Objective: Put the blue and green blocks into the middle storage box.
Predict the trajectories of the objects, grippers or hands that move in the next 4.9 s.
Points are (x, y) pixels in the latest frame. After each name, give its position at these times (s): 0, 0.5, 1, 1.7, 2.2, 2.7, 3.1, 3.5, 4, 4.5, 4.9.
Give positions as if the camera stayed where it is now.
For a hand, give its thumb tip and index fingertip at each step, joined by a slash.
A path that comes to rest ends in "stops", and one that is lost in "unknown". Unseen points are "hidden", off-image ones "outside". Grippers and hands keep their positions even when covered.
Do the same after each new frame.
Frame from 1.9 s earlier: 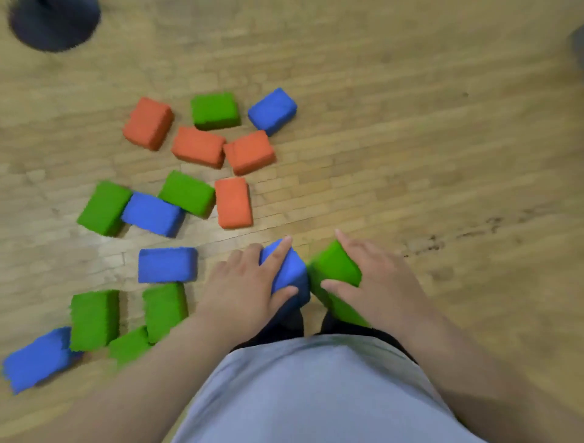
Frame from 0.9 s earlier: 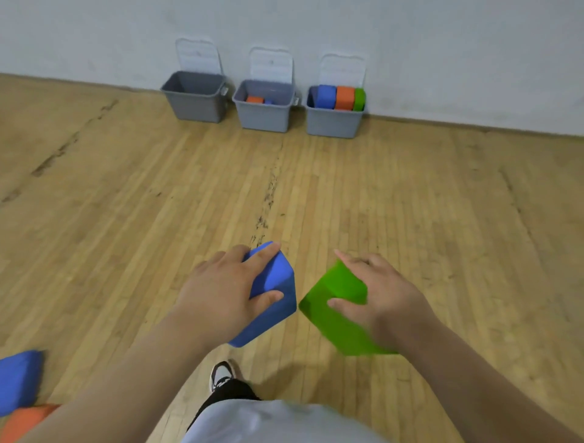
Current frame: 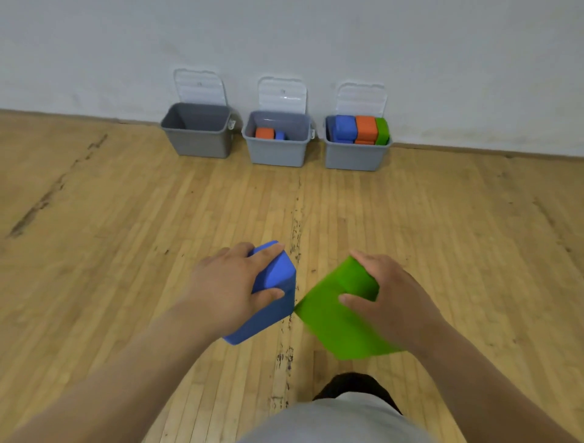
blue foam block: (265, 292) (273, 171) (255, 110) (261, 68) (270, 100) (268, 117) (268, 121) (261, 126) stops
green foam block: (342, 311) (326, 204) (304, 151) (300, 112) (300, 134) (295, 138) stops
left hand: (284, 279)/(281, 231) (285, 158)/(277, 135) (260, 97)/(254, 85) (265, 60)/(263, 54) (273, 94)/(272, 91) (269, 105)/(271, 103) (263, 114)/(261, 108) (255, 119)/(253, 115) (253, 78)/(244, 73) (262, 66)/(243, 64) (264, 100)/(243, 106)
right hand: (341, 293)/(353, 244) (324, 163)/(326, 137) (296, 104)/(296, 90) (294, 69)/(297, 61) (290, 103)/(289, 99) (276, 119)/(277, 123) (274, 123)/(277, 123) (270, 122)/(278, 123) (267, 75)/(269, 75) (269, 60)/(257, 59) (259, 92)/(239, 97)

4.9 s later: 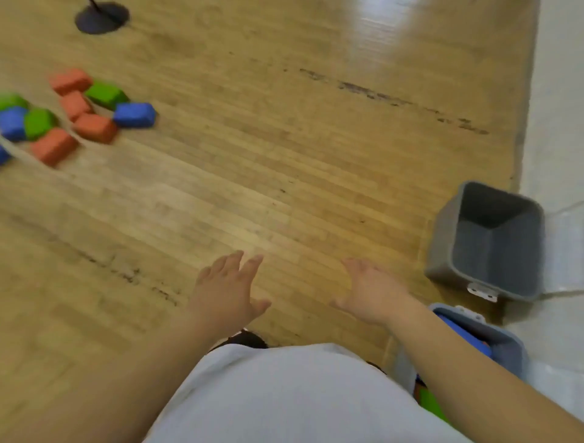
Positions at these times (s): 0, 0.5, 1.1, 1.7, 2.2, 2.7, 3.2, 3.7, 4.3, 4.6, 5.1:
left hand: (272, 295)/(260, 247) (78, 271)/(48, 248) (42, 177)/outside outside outside outside outside outside outside outside outside
right hand: (325, 299)/(342, 258) (133, 237)/(141, 197) (63, 128)/(49, 110) outside outside outside outside outside outside outside outside

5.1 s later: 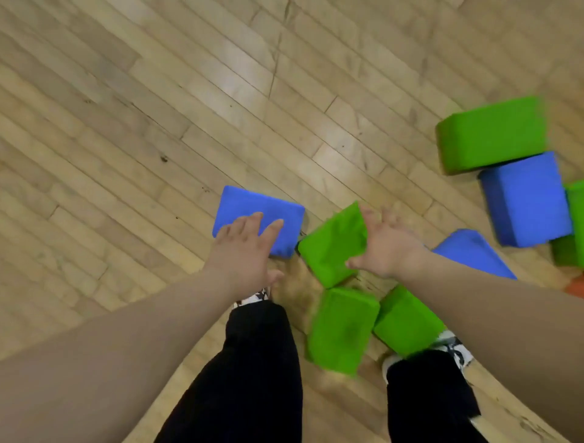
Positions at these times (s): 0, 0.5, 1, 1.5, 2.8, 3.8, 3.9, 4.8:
blue foam block: (259, 219) (255, 243) (297, 313) hidden hidden hidden hidden hidden
green foam block: (336, 244) (333, 245) (385, 309) hidden hidden hidden hidden hidden
left hand: (285, 270)/(279, 214) (272, 248)/(274, 206) (324, 315)/(319, 260) unknown
right hand: (340, 261)/(364, 198) (332, 248)/(356, 192) (378, 314)/(411, 266) unknown

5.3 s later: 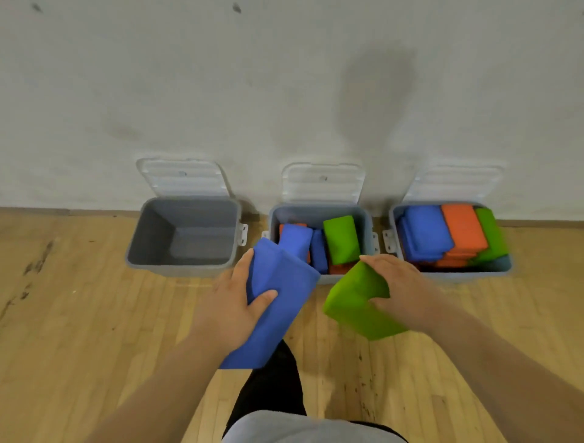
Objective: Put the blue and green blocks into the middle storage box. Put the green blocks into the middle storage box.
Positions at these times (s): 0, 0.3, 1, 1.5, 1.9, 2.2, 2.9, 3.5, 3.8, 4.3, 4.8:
blue foam block: (267, 303) (283, 235) (293, 236) (297, 230) (321, 229) (325, 238) (323, 241) (324, 241) (324, 241) (324, 241) hidden
green foam block: (365, 301) (348, 244) (342, 242) (348, 237) (348, 237) (348, 237) (348, 237) (348, 237) (348, 237) (348, 237) hidden
left hand: (273, 287)/(247, 244) (283, 221)/(269, 200) (288, 220)/(279, 212) (289, 214)/(285, 209) (300, 221)/(294, 213) (302, 253)/(296, 228) (299, 249)/(291, 228) (300, 219)/(297, 187) (293, 236)/(307, 202) (322, 435)/(377, 410) outside
right hand: (369, 306)/(363, 257) (350, 240)/(344, 212) (323, 231)/(327, 214) (323, 228)/(333, 213) (321, 227)/(333, 211) (323, 234)/(334, 217) (315, 240)/(327, 224) (335, 229)/(354, 213) (337, 272)/(369, 268) outside unknown

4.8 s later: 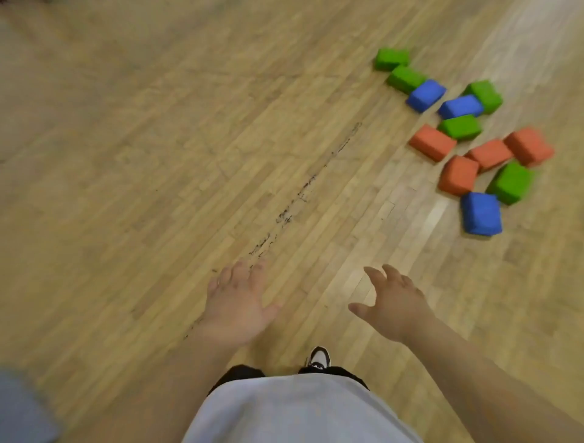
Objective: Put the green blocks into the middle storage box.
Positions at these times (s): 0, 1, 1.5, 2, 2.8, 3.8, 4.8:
green foam block: (391, 59) (391, 59) (391, 59) (391, 59) (391, 59) (394, 58) (410, 15)
green foam block: (406, 79) (406, 79) (406, 79) (406, 79) (406, 79) (406, 79) (413, 35)
left hand: (282, 296)/(262, 252) (308, 67)/(301, 44) (354, 6)/outside outside outside (384, 63)/(388, 51) (403, 16)/(411, 11)
right hand: (349, 301)/(369, 264) (352, 73)/(373, 63) (390, 15)/(406, 9) outside outside (396, 74)/(408, 69) (410, 25)/(424, 27)

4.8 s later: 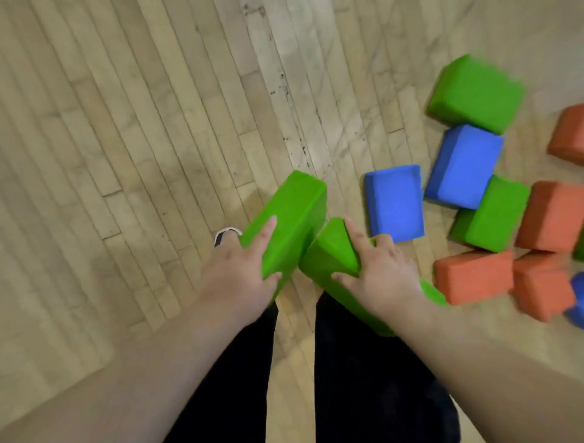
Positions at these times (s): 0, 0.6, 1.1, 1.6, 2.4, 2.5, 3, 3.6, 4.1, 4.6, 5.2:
green foam block: (286, 228) hidden hidden hidden outside outside outside outside outside outside outside
green foam block: (360, 276) hidden hidden hidden outside outside outside outside outside outside outside

